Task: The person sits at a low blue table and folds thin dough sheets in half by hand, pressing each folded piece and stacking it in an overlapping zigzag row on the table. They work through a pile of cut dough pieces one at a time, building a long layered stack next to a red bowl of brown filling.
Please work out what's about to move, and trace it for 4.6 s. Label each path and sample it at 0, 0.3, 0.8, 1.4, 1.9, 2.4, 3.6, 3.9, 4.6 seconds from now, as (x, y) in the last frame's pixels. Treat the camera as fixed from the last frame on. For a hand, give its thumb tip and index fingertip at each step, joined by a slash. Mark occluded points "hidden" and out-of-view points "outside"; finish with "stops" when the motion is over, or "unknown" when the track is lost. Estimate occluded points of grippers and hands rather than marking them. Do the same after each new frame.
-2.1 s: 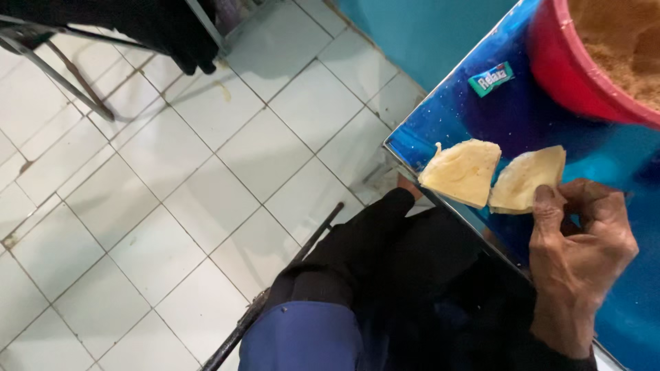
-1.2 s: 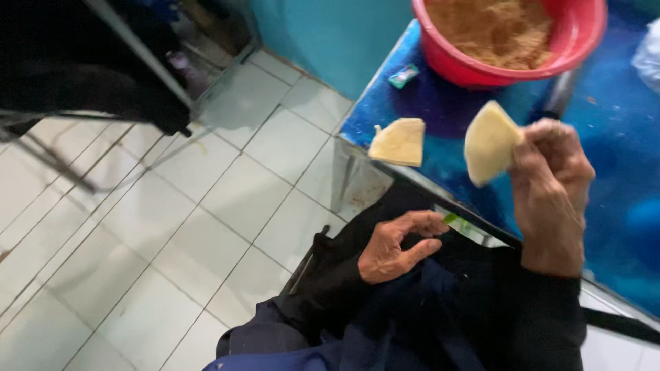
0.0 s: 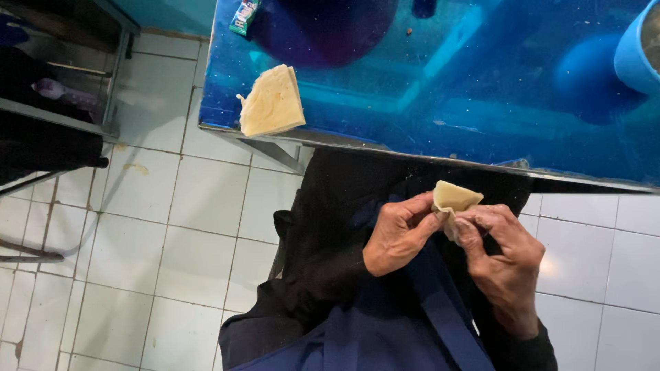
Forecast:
stack of pale dough wedges: (455, 206) (448, 208) (449, 205) (499, 113) (492, 39) (492, 41) (494, 23) (496, 19) (501, 32)
left hand: (446, 214)/(456, 192) (441, 219)/(451, 199) (439, 228)/(452, 192) (487, 141)/(500, 94) (486, 46)/(492, 14) (490, 49)/(491, 16) (485, 40)/(492, 5) (481, 56)/(492, 8) (495, 44)/(502, 11)
right hand: (459, 219)/(463, 212) (456, 219)/(460, 212) (446, 236)/(457, 217) (516, 134)/(512, 128) (502, 51)/(496, 37) (510, 53)/(496, 50) (495, 74)/(510, 49) (498, 53)/(505, 43) (512, 42)/(508, 38)

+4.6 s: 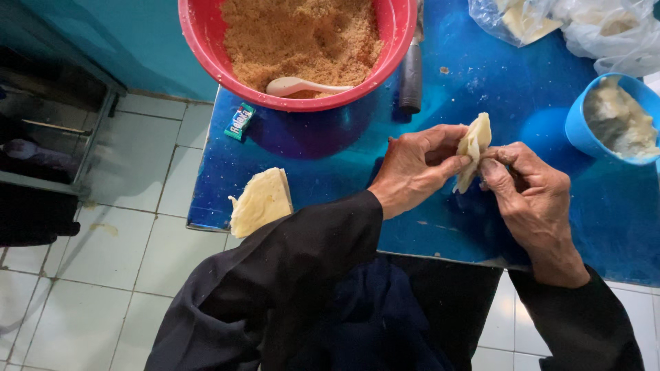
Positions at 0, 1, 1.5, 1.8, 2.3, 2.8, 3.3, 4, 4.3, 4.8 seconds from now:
stack of pale dough wedges: (473, 149) (465, 173) (453, 174) (454, 174) (452, 177) (450, 172) (438, 189) (391, 186) stops
thin pale dough sheet: hidden hidden hidden hidden hidden hidden (479, 181) (459, 86) (458, 107) (459, 108)
left hand: (468, 158)/(472, 130) (458, 168)/(462, 149) (448, 171)/(453, 153) (441, 174)/(450, 156) (446, 179)/(452, 158) (450, 177)/(450, 157) (433, 172)/(435, 162) (384, 177)/(385, 163) (383, 176)/(385, 163) (380, 174)/(380, 159)
right hand: (484, 162)/(479, 155) (485, 180)/(473, 182) (472, 183)/(461, 190) (464, 183)/(458, 181) (464, 183)/(457, 182) (455, 193)/(458, 189) (501, 180)/(490, 165) (483, 90)/(486, 93) (479, 120)/(488, 114) (473, 93)/(474, 87)

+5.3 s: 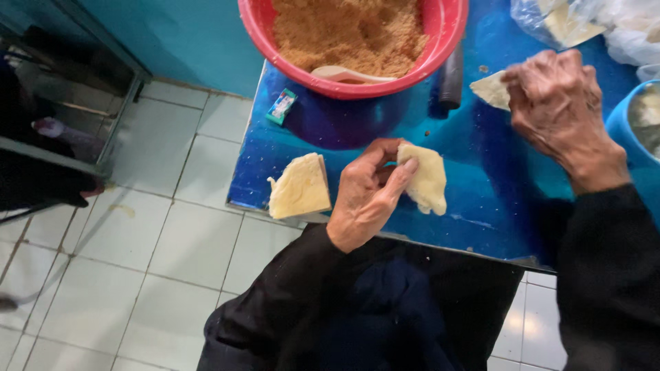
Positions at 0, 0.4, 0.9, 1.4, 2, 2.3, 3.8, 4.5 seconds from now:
stack of pale dough wedges: (424, 177) (427, 166) (433, 167) (429, 171) (424, 176) (421, 176) (419, 180) (429, 161)
thin pale dough sheet: (493, 90) (501, 110) stops
thin pale dough sheet: hidden hidden hidden (444, 182) (488, 164) (551, 63) (494, 91) (502, 94)
left hand: (414, 165)/(413, 150) (422, 162)/(422, 144) (433, 186)/(419, 131) (432, 182)/(413, 130) (429, 178)/(416, 135) (424, 178)/(413, 139) (423, 182)/(409, 140) (425, 183)/(405, 128)
right hand: (515, 85)/(514, 83) (435, 205)/(445, 185) (450, 185)/(447, 174) (455, 181)/(448, 164) (511, 155)/(506, 148) (559, 68)/(566, 64) (525, 94)/(520, 95) (435, 182)/(438, 168)

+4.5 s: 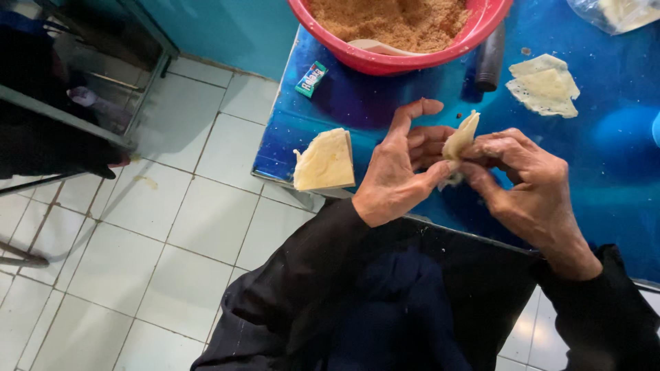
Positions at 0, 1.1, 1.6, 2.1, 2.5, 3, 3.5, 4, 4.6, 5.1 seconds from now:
stack of pale dough wedges: (460, 143) (465, 160) (485, 192) (499, 205) (498, 218) (489, 227) (491, 223) (496, 224) (485, 215) (474, 210)
left hand: (453, 166)/(437, 108) (456, 162)/(440, 111) (475, 195)/(486, 184) (490, 224)/(492, 207) (489, 235)/(493, 218) (484, 227)/(485, 218) (486, 233)/(485, 220) (493, 243)/(489, 222) (478, 222)/(481, 208) (462, 200)/(468, 190)
right hand: (464, 165)/(469, 151) (491, 166)/(484, 156) (531, 186)/(542, 179) (498, 227)/(511, 216) (510, 226)/(499, 221) (508, 233)/(500, 227) (496, 233)/(498, 226) (510, 236)/(499, 230) (473, 237)/(499, 227) (573, 219)/(560, 199)

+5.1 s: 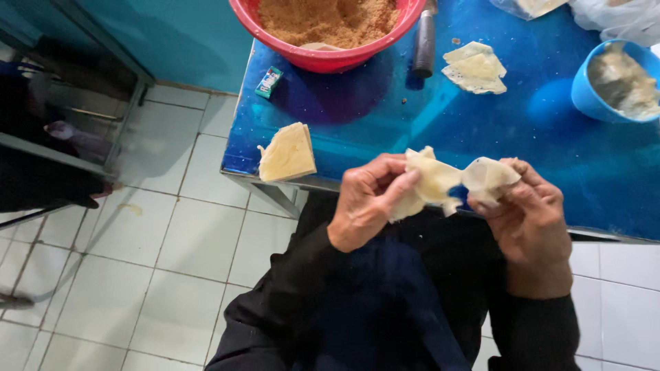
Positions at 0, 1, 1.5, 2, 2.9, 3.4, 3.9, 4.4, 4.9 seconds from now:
stack of pale dough wedges: (427, 182) (392, 128) (397, 127) stops
thin pale dough sheet: (488, 178) (490, 158) (489, 149) (481, 121) (467, 77) (468, 78) (469, 74) stops
left hand: (414, 174)/(420, 166) (390, 128)/(391, 124) (395, 129)/(395, 120) (397, 134)/(393, 126) (398, 138)/(393, 130) (397, 139)/(393, 131) (396, 138)/(394, 129) stops
right hand: (513, 180)/(501, 164) (510, 178)/(504, 170) (524, 139)/(511, 149) (504, 79)/(514, 74) (497, 81)/(503, 78) (495, 80)/(501, 76) (507, 70)/(505, 69) (505, 87)/(509, 78) (502, 85)/(509, 85)

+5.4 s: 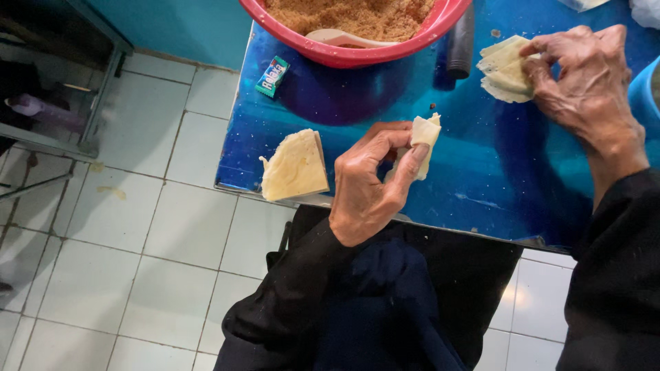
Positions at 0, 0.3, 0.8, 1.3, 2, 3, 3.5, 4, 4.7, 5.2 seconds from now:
stack of pale dough wedges: (425, 141) (427, 143) (426, 142) (438, 142) (431, 137) (427, 142) (435, 130) (439, 144) (451, 154) (407, 126)
thin pale dough sheet: hidden hidden hidden (464, 126) (513, 82) (511, 89) (524, 88) stops
thin pale dough sheet: hidden hidden hidden hidden hidden hidden hidden hidden (489, 145) (491, 171)
left hand: (422, 147)/(419, 135) (423, 149)/(419, 137) (420, 145)/(420, 134) (424, 148)/(430, 135) (434, 156)/(430, 139) (426, 157)/(429, 131) (419, 152)/(420, 104) (430, 159)/(435, 111) (435, 163)/(442, 107) (401, 139)/(401, 90)
right hand: (543, 72)/(535, 65) (552, 78)/(551, 81) (529, 83)/(525, 71) (462, 144)/(459, 131) (535, 82)/(545, 82) (539, 77)/(539, 75) (423, 175)/(445, 149) (436, 168)/(452, 147) (508, 149)/(493, 143) (502, 165)/(491, 164)

